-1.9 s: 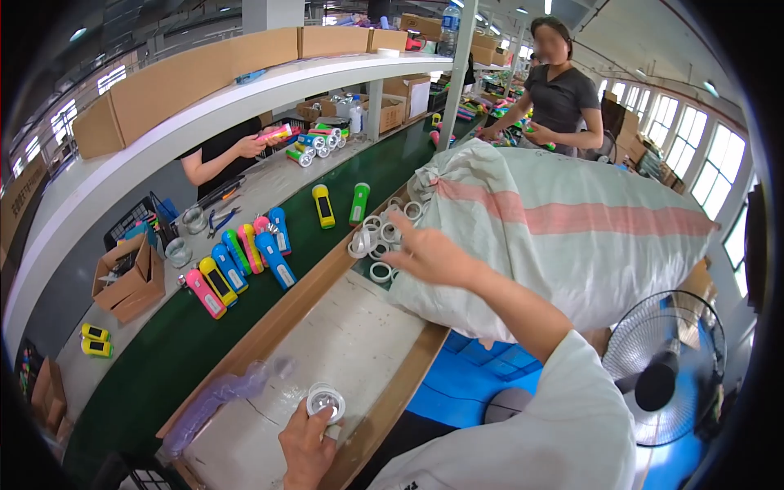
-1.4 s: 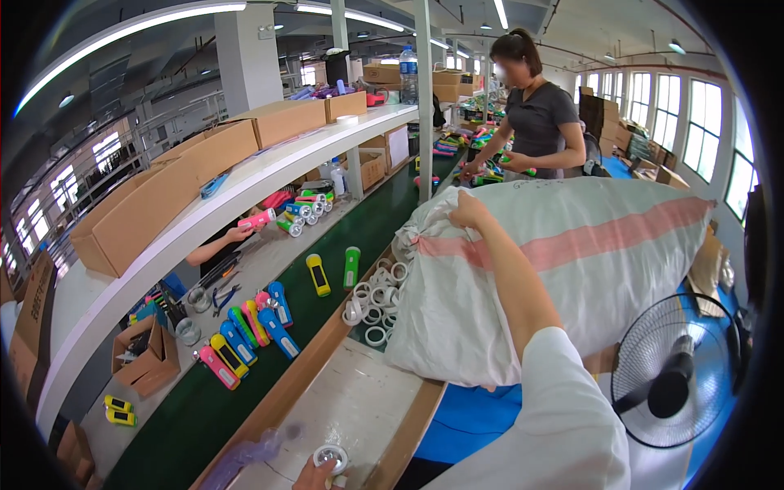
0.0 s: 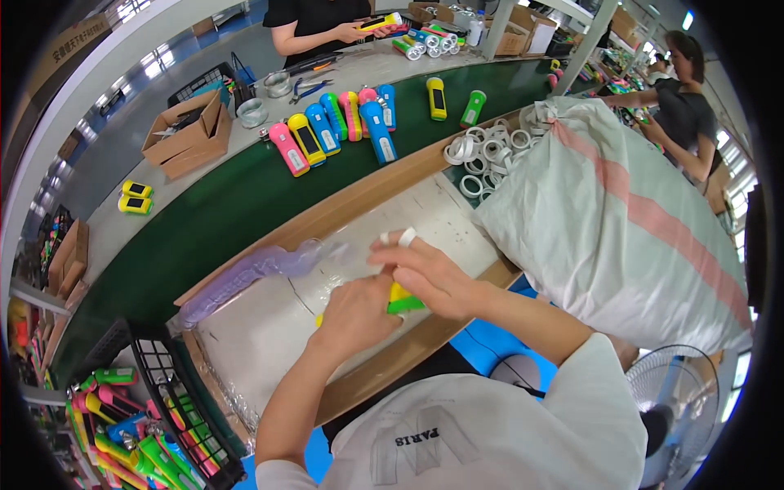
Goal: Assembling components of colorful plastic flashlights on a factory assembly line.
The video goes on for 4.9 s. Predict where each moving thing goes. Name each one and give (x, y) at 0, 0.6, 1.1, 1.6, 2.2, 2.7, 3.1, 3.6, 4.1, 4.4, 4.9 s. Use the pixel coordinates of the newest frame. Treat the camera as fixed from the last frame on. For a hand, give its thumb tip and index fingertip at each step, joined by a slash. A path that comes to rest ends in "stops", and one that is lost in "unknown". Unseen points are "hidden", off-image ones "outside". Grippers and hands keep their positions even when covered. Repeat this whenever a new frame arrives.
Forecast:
green and yellow flashlight: (385, 303) (371, 278) (387, 272) (410, 288) (390, 293) (218, 220) (166, 209) stops
pink and yellow flashlight: (288, 149) (288, 149) (288, 149) (288, 149) (288, 149) (288, 149) (288, 149) (310, 130) (317, 118) (332, 99) (346, 106)
blue and yellow flashlight: (322, 129) (322, 129) (322, 129) (322, 129) (322, 129) (322, 129) (322, 129) (322, 129) (322, 129) (344, 122) (369, 145)
blue and yellow flashlight: (306, 140) (306, 140) (306, 140) (306, 140) (306, 140) (306, 140) (306, 140) (306, 140) (306, 140) (358, 90) hidden
bunch of colorful flashlights: (363, 118) (363, 118) (363, 118) (363, 118) (363, 118) (363, 118) (363, 118) (377, 108) (375, 105) (374, 101) (369, 107)
white plastic ring: hidden hidden (404, 246) (414, 244) (390, 248) (224, 191) hidden hidden hidden hidden hidden
left hand: (390, 302)/(391, 279) (383, 289)/(383, 254) (391, 283)/(382, 249) (422, 324)/(412, 298) (399, 324)/(402, 307) (226, 244)/(202, 227) (197, 190)/(192, 179) (299, 149)/(273, 144) (302, 111)/(307, 119) (300, 90)/(320, 99) (335, 93)/(335, 96)
right hand: (402, 250)/(385, 250) (401, 236)/(385, 246) (397, 219)/(377, 233) (421, 231)/(404, 219) (396, 228)/(374, 227) (386, 296)/(363, 268) (419, 228)/(412, 198) (389, 122)/(401, 122) (390, 85)/(384, 91) (388, 82)/(377, 90) (369, 88)/(357, 98)

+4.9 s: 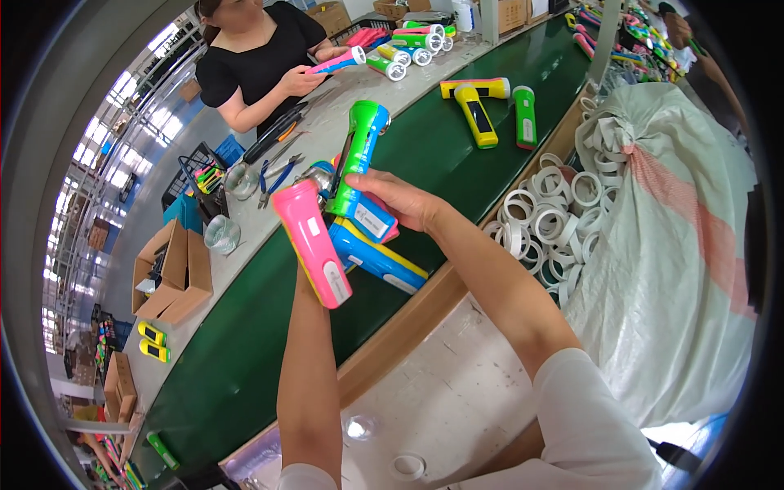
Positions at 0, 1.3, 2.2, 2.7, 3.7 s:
large woven sack with red stripe: (664, 251) (664, 251) (664, 251) (664, 251) (727, 272)
pink and yellow flashlight: (312, 245) (315, 482) outside stops
blue and yellow flashlight: (377, 257) (401, 386) (339, 347) outside outside
blue and yellow flashlight: hidden (371, 379) (415, 481) stops
bunch of colorful flashlights: (360, 190) (423, 339) (476, 331) stops
left hand: (304, 189)/(312, 183) (422, 386)/(364, 351) (282, 302)/(279, 285) outside/(305, 487) outside/(376, 484)
right hand: (345, 175)/(339, 183) (457, 290)/(466, 267) (519, 285)/(517, 282) (527, 265)/(532, 255) (737, 158)/(726, 147)

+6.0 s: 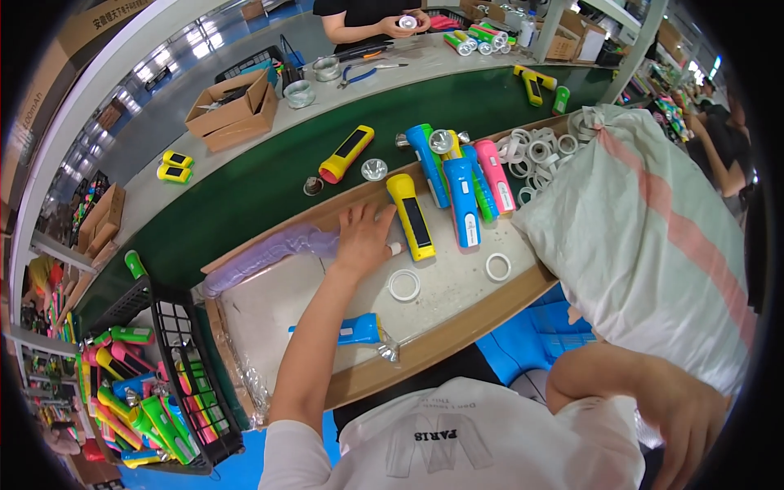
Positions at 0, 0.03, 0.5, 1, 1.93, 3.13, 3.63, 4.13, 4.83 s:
blue and yellow flashlight: (349, 330) (349, 330) (349, 330) (340, 290) hidden (370, 356) (368, 326) (381, 325) (376, 318)
clear round lens: hidden hidden hidden hidden hidden hidden hidden (359, 226) (376, 314)
left hand: (392, 243)/(388, 210) (394, 244)/(391, 212) (357, 273)/(359, 243) (361, 310)/(327, 266) (88, 379)/(87, 362) (378, 324)/(354, 289) (384, 347)/(354, 306) (391, 348)/(368, 309) (389, 341)/(360, 303)

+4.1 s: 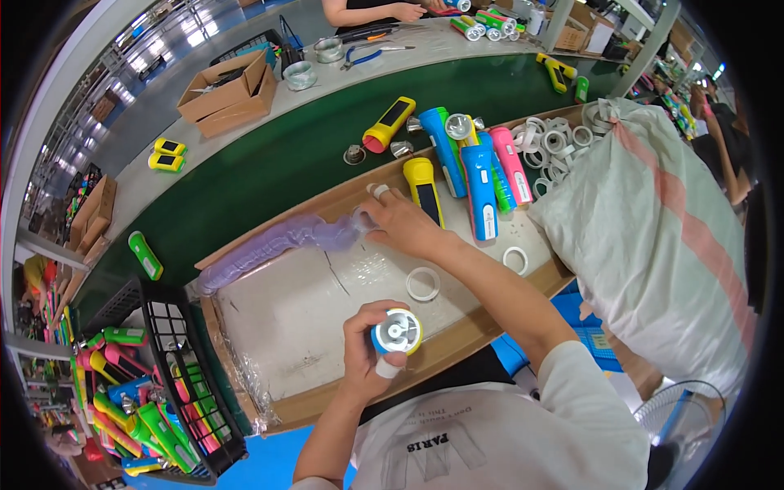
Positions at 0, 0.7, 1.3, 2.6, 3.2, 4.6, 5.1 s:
white plastic ring: (423, 284) (423, 284) (423, 284) (425, 290) (411, 325) (427, 328) (419, 331)
clear round lens: (365, 219) (390, 321) (397, 319) (394, 323) (416, 324) (442, 325) (438, 324)
left hand: (406, 358)/(380, 314) (403, 348)/(370, 307) (404, 348)/(376, 307) (401, 341)/(377, 307) (417, 347)/(394, 307) (437, 349)/(444, 333) (436, 346)/(438, 335)
right hand: (372, 230)/(369, 209) (408, 351)/(393, 314) (406, 351)/(393, 317) (439, 321)/(430, 295) (418, 364)/(425, 328) (442, 352)/(443, 306) (448, 352)/(419, 310)

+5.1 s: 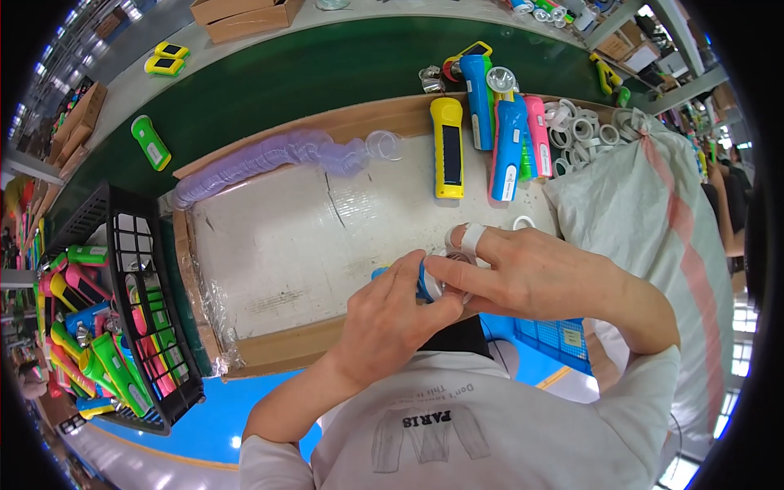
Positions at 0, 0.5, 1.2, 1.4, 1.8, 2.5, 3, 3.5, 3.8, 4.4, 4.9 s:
blue and yellow flashlight: (419, 279) (429, 269) (405, 196) (424, 233) (359, 78) (335, 18) stops
blue and yellow flashlight: (448, 148) (448, 148) (448, 148) (448, 148) (448, 148) (415, 216) (383, 227) (389, 229) (387, 233) (393, 246) (399, 253)
white plastic ring: (443, 278) (440, 265) (426, 174) (450, 179) (393, 60) (368, 10) stops
clear round lens: hidden hidden hidden hidden hidden hidden (395, 142) (393, 143) (396, 209) (402, 240) (408, 248)
left hand: (441, 301)/(450, 288) (439, 290)/(443, 277) (389, 226)/(380, 189) (426, 247)/(424, 217) (363, 109)/(359, 64) (420, 227)/(419, 161) (397, 252)/(376, 193) (399, 264)/(373, 205) (400, 266)/(367, 213) (408, 276)/(379, 225) (406, 271)/(377, 229)
right hand: (461, 310)/(442, 255) (427, 286)/(428, 240) (419, 144)/(409, 161) (445, 152)/(424, 150) (513, 125)/(521, 124) (457, 143)/(439, 132) (416, 264)/(403, 239) (396, 160)/(400, 137) (406, 221)/(405, 189) (403, 276)/(396, 236) (504, 245)/(514, 234)

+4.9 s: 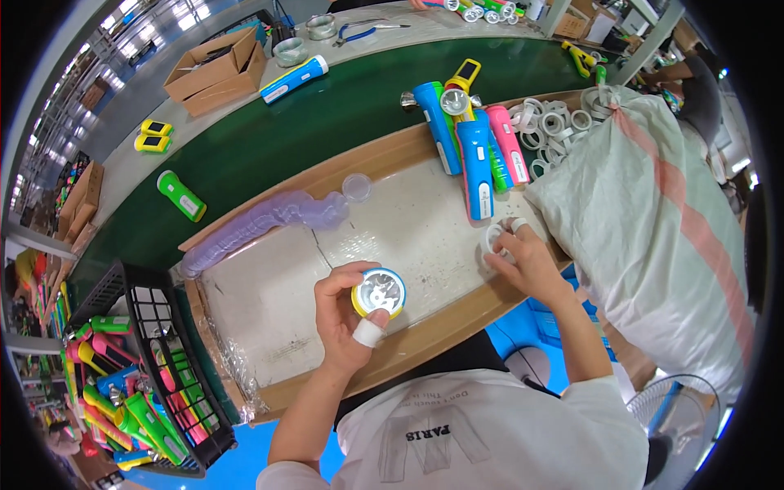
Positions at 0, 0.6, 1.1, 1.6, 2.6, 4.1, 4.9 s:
blue and yellow flashlight: (380, 295) (368, 304) (360, 330) (364, 334) (355, 323) (353, 328) (342, 336)
white plastic ring: (496, 240) (381, 296) (376, 324) (390, 330) (377, 319) (383, 321) (372, 330)
clear round lens: (381, 292) (380, 298) (386, 315) (393, 334) hidden hidden (365, 334)
left hand: (389, 310)/(355, 278) (387, 321)/(364, 285) (398, 333)/(401, 319) (411, 336)/(410, 331) (409, 340)/(400, 329) (407, 342)/(409, 335) (391, 348)/(393, 337)
right hand: (491, 261)/(499, 249) (388, 338)/(395, 288) (407, 343)/(368, 301) (422, 349)/(386, 300) (417, 345)/(367, 310) (422, 338)/(386, 325) (397, 354)/(366, 307)

